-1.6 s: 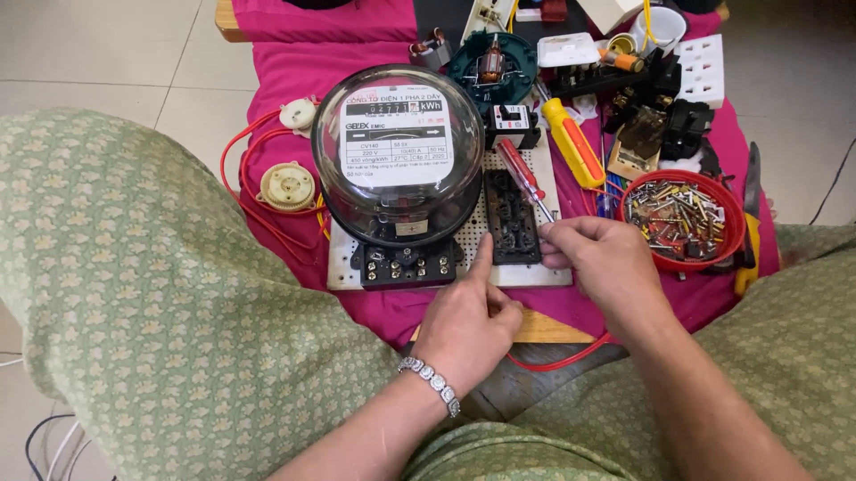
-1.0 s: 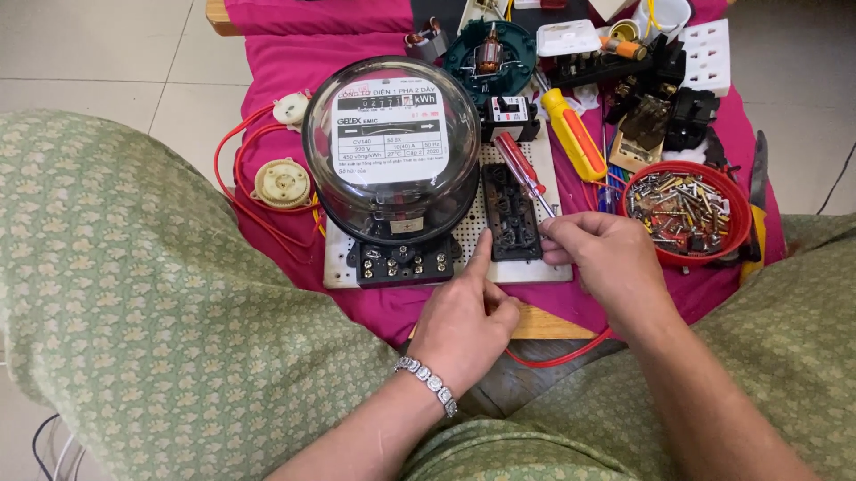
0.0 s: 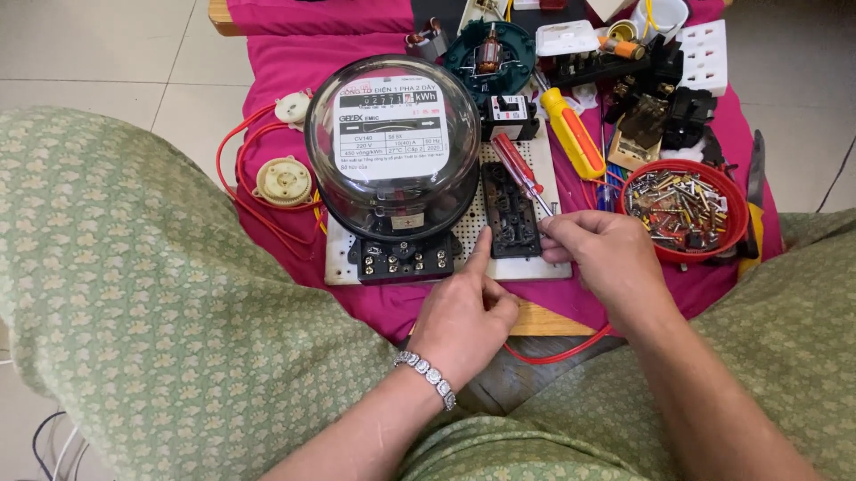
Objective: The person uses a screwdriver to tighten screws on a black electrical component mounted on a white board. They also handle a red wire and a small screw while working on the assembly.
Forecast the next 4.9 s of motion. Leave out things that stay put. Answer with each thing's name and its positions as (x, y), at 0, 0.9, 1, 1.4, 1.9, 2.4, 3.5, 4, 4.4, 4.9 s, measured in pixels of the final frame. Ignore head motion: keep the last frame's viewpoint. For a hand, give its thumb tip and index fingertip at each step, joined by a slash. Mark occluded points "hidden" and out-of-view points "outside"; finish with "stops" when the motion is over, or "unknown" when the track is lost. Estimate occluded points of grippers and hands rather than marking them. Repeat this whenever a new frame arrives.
red-handled screwdriver: (527, 179) (524, 182) (523, 182) (523, 182) (523, 183) (522, 184) (550, 162) (557, 144) (529, 98) (516, 108)
small screw: hidden hidden hidden hidden hidden hidden (553, 229) (543, 187) (535, 155) (526, 157)
left hand: (504, 309)/(481, 236) (503, 307)/(478, 235) (503, 307)/(478, 235) (502, 310)/(477, 236) (503, 311)/(478, 234) (505, 305)/(477, 236) (504, 308)/(516, 237) (505, 306)/(516, 235) (513, 288)/(514, 238) (523, 281)/(509, 234)
right hand: (557, 230)/(548, 230) (553, 234)/(545, 234) (552, 236)/(544, 233) (554, 234)/(545, 234) (553, 236)/(543, 236) (551, 236)/(544, 235) (571, 219)/(564, 219) (577, 199)/(570, 200) (548, 149)/(543, 152) (540, 159)/(534, 153)

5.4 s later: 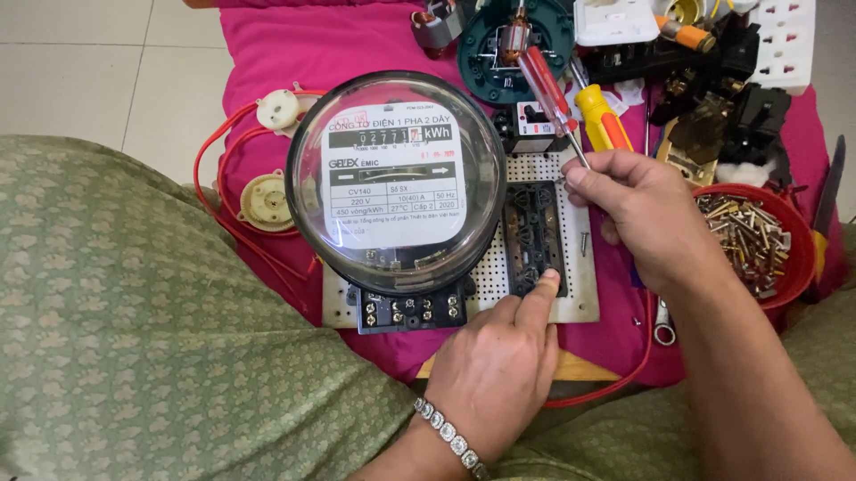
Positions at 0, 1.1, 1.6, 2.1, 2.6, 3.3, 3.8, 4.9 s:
red-handled screwdriver: (559, 111) (552, 117) (554, 119) (566, 116) (615, 104) (605, 101) (598, 98) (611, 103)
left hand: (548, 331)/(542, 274) (541, 335)/(498, 242) (542, 337)/(502, 252) (542, 338)/(504, 253) (541, 344)/(523, 262) (575, 302)/(553, 219) (566, 307)/(548, 218) (551, 325)/(556, 236)
right hand: (579, 174)/(572, 174) (569, 182)/(564, 180) (567, 183)/(559, 180) (573, 179)/(565, 182) (605, 169)/(599, 169) (599, 178)/(592, 162) (592, 180)/(589, 159) (606, 188)/(602, 168)

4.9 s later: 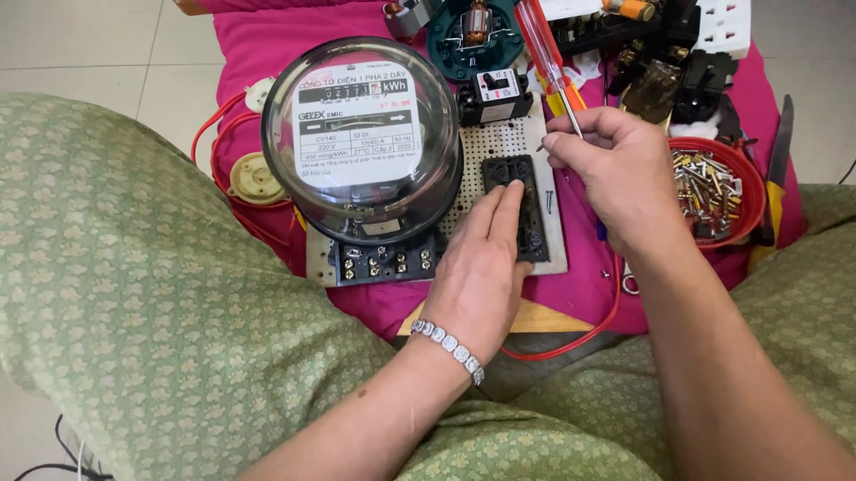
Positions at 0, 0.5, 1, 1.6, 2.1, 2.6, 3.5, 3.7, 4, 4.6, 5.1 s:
red-handled screwdriver: (552, 71) (546, 83) (543, 90) (572, 156) (581, 162) (569, 126) (566, 116) (570, 118) (555, 156) (556, 184) (541, 190)
small screw: (540, 147) (534, 157) (534, 162) hidden hidden (546, 191) (543, 182) (545, 185) (546, 219) (548, 247) hidden
left hand: (518, 268)/(514, 184) (518, 263)/(508, 184) (516, 265)/(507, 188) (508, 266)/(504, 192) (506, 264)/(503, 191) (505, 252)/(507, 187) (507, 252)/(508, 186) (506, 255)/(508, 187) (501, 257)/(505, 188) (507, 261)/(505, 191) (507, 261)/(505, 192)
right hand: (556, 144)/(553, 129) (543, 154)/(546, 132) (543, 157)/(545, 137) (580, 231)/(574, 215) (583, 233)/(579, 217) (563, 194)/(560, 179) (559, 185)/(556, 171) (562, 188)/(560, 174) (564, 222)/(560, 209) (566, 250)/(562, 233) (552, 254)/(549, 236)

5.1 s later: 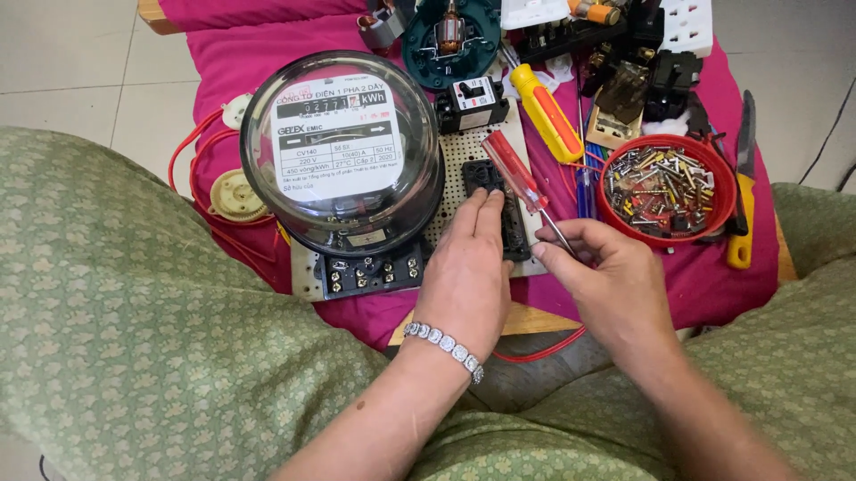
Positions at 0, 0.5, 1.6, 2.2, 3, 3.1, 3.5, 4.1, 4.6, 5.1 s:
red-handled screwdriver: (528, 191) (510, 205) (515, 196) (514, 193) (508, 204) (511, 203) stops
right hand: (544, 255)/(539, 237) (530, 260)/(531, 242) (516, 261)/(523, 245) (515, 266)/(525, 246) (512, 268)/(523, 249) (511, 265)/(523, 247) (516, 269)/(526, 247) stops

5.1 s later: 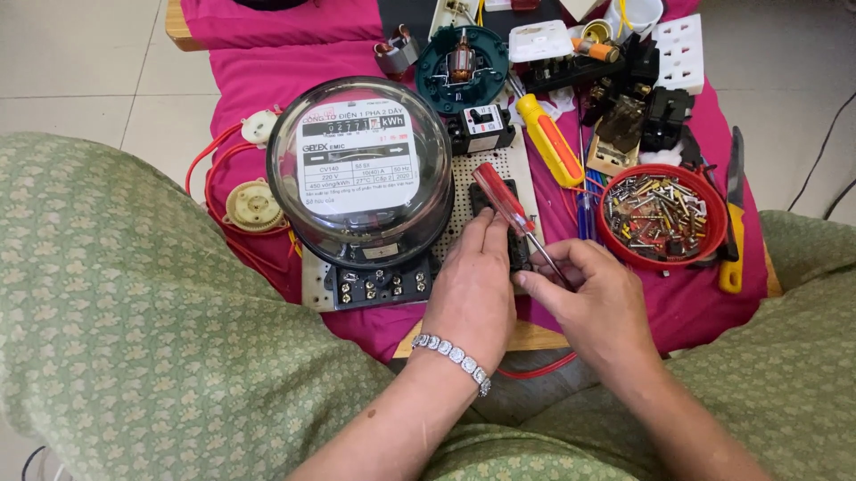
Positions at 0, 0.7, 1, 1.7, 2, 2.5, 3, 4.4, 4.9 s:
red-handled screwdriver: (519, 220) (515, 223) (518, 219) (517, 223) (518, 223) (515, 223) (515, 225) (520, 223) (671, 149)
right hand: (517, 285)/(532, 267) (518, 282)/(530, 269) (512, 281)/(531, 266) (518, 283)/(530, 266) (515, 284)/(532, 271) (522, 278)/(530, 267) (520, 281)/(529, 267) (516, 280)/(532, 267) (616, 189)/(602, 194)

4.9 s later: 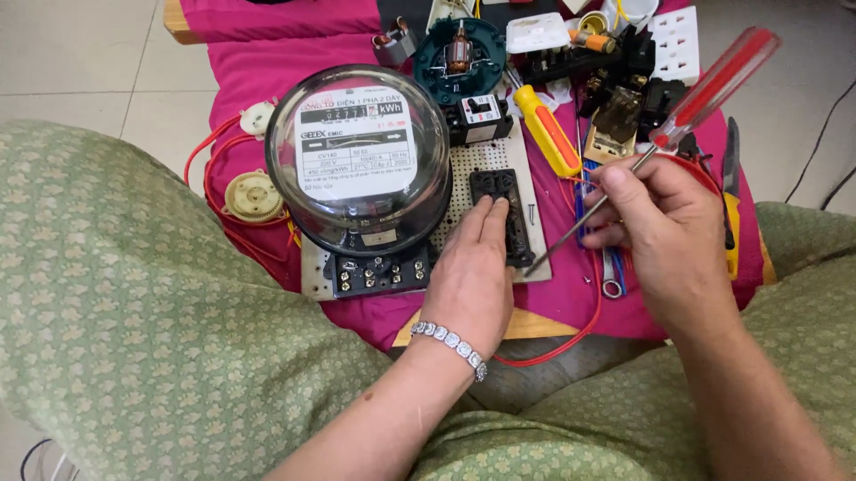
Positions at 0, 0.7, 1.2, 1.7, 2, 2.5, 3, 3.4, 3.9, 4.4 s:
red-handled screwdriver: (669, 134) (668, 122) (552, 153) (532, 153) (531, 148) (531, 149) (588, 133) (733, 131) (702, 138) (675, 126)
red bowl of screws: (689, 180) (689, 180) (689, 180) (689, 180) (689, 180) (689, 180) (689, 180) (666, 196) (659, 200) (659, 197)
left hand: (499, 272)/(497, 203) (528, 279)/(534, 230) (531, 267)/(535, 257) (526, 259)/(527, 235) (528, 255)/(527, 240) (535, 252)/(527, 237) (563, 240)/(561, 224) (613, 240)/(627, 210) (592, 185)/(599, 171) (520, 201)/(514, 205)
right hand: (614, 174)/(600, 180) (626, 170)/(608, 172) (546, 210)/(543, 203) (530, 203)/(531, 193) (528, 200)/(527, 190) (529, 199)/(525, 193) (580, 187)/(577, 185) (720, 181)/(705, 179) (692, 186)/(684, 185) (668, 183)/(653, 179)

